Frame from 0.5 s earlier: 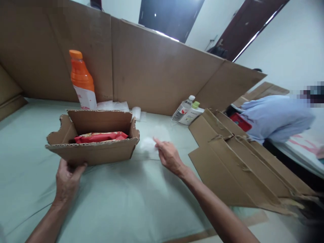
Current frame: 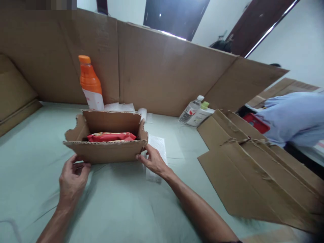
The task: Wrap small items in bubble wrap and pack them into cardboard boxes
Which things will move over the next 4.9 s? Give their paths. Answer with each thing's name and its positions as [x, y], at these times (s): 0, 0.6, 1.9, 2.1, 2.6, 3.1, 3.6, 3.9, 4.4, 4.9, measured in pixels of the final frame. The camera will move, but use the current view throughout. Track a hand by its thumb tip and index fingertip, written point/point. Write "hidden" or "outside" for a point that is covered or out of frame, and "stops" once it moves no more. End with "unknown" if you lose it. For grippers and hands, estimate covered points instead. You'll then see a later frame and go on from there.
cardboard box with red snack packets: [107, 140] [113, 132] stops
small bubble wrap sheet: [156, 157] [155, 158] [150, 191] [150, 189] [148, 192] [148, 193] [144, 208] [137, 218] [152, 202] [126, 110]
left hand: [90, 162]/[81, 153] [97, 165]/[94, 156] [141, 208]/[145, 204] [141, 205]/[146, 200] [136, 202]/[137, 188] [135, 216]/[142, 198] [133, 206]/[131, 188] [131, 214]/[122, 185] [124, 171]/[120, 149] [103, 148]/[108, 141]
right hand: [137, 155]/[137, 144] [153, 181]/[152, 165] [167, 177]/[161, 165] [165, 219]/[152, 211] [161, 201]/[156, 191] [151, 206]/[144, 199] [148, 218]/[142, 205] [144, 219]/[139, 209] [154, 201]/[149, 195] [135, 114]/[133, 111]

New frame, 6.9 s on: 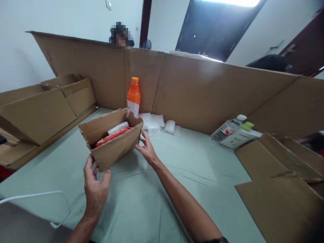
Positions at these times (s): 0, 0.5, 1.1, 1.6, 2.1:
cardboard box with red snack packets: [112, 140] [103, 130] [97, 111] [95, 106] [96, 105]
right hand: [134, 147]/[140, 132] [117, 150]/[120, 134] [105, 132]/[107, 120] [101, 131]/[101, 120] [101, 130]/[100, 123]

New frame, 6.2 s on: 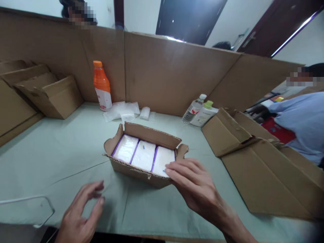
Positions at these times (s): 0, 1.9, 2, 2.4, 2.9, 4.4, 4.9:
cardboard box with tissue packs: [144, 159] hidden hidden [118, 132] [122, 124] stops
long bubble wrap sheet: [128, 117] [172, 133] [171, 143] [171, 143] [168, 142] [125, 171] [137, 175]
right hand: [180, 179]/[171, 174] [182, 134]/[182, 136] [188, 152]/[189, 152] [145, 157]/[148, 145] [156, 146]/[159, 137] [171, 175]/[170, 171] [177, 172]/[179, 171]

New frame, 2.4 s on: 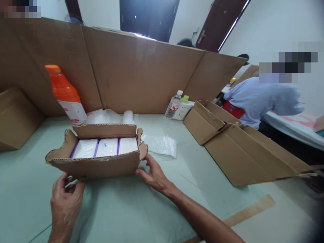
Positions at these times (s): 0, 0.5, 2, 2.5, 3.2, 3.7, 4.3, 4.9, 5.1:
cardboard box with tissue packs: [99, 155] [102, 143] stops
long bubble wrap sheet: [160, 146] [157, 144] [119, 193] [133, 198] [114, 195] [115, 195] [116, 201] [108, 129] [106, 128]
left hand: [84, 175]/[72, 169] [93, 167]/[76, 159] [84, 202]/[69, 186] [91, 202]/[85, 184] [99, 195]/[99, 177] [94, 196]/[86, 181] [95, 197]/[95, 200] [88, 131]/[89, 130] [89, 125]/[84, 124]
right hand: [138, 170]/[138, 155] [146, 151]/[147, 140] [167, 178]/[165, 174] [174, 178]/[176, 176] [128, 200]/[123, 194] [136, 189]/[133, 182] [137, 190]/[135, 180] [129, 125]/[126, 125] [128, 122]/[127, 121]

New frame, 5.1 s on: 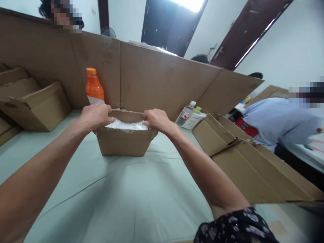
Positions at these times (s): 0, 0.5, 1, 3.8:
left hand: [114, 120]/[110, 119] [106, 116]/[105, 114] [107, 141]/[99, 130] [100, 195]/[100, 183]
right hand: [146, 122]/[145, 122] [157, 122]/[153, 123] [141, 142]/[145, 133] [214, 137]/[219, 134]

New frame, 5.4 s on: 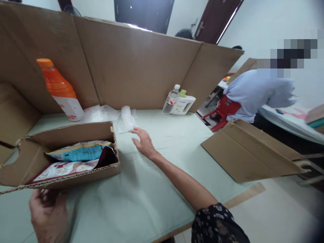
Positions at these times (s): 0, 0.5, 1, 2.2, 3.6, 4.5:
cardboard box with blue and maroon pouches: hidden [67, 160] [66, 161] [107, 126] stops
bubble wrap pouch: [127, 124] [159, 124] [171, 150] [171, 150] [143, 188] [143, 180]
right hand: [132, 139]/[128, 132] [159, 128]/[157, 132] [146, 155]/[145, 145] [172, 124]/[169, 124] [145, 169]/[140, 167] [150, 191]/[147, 177]

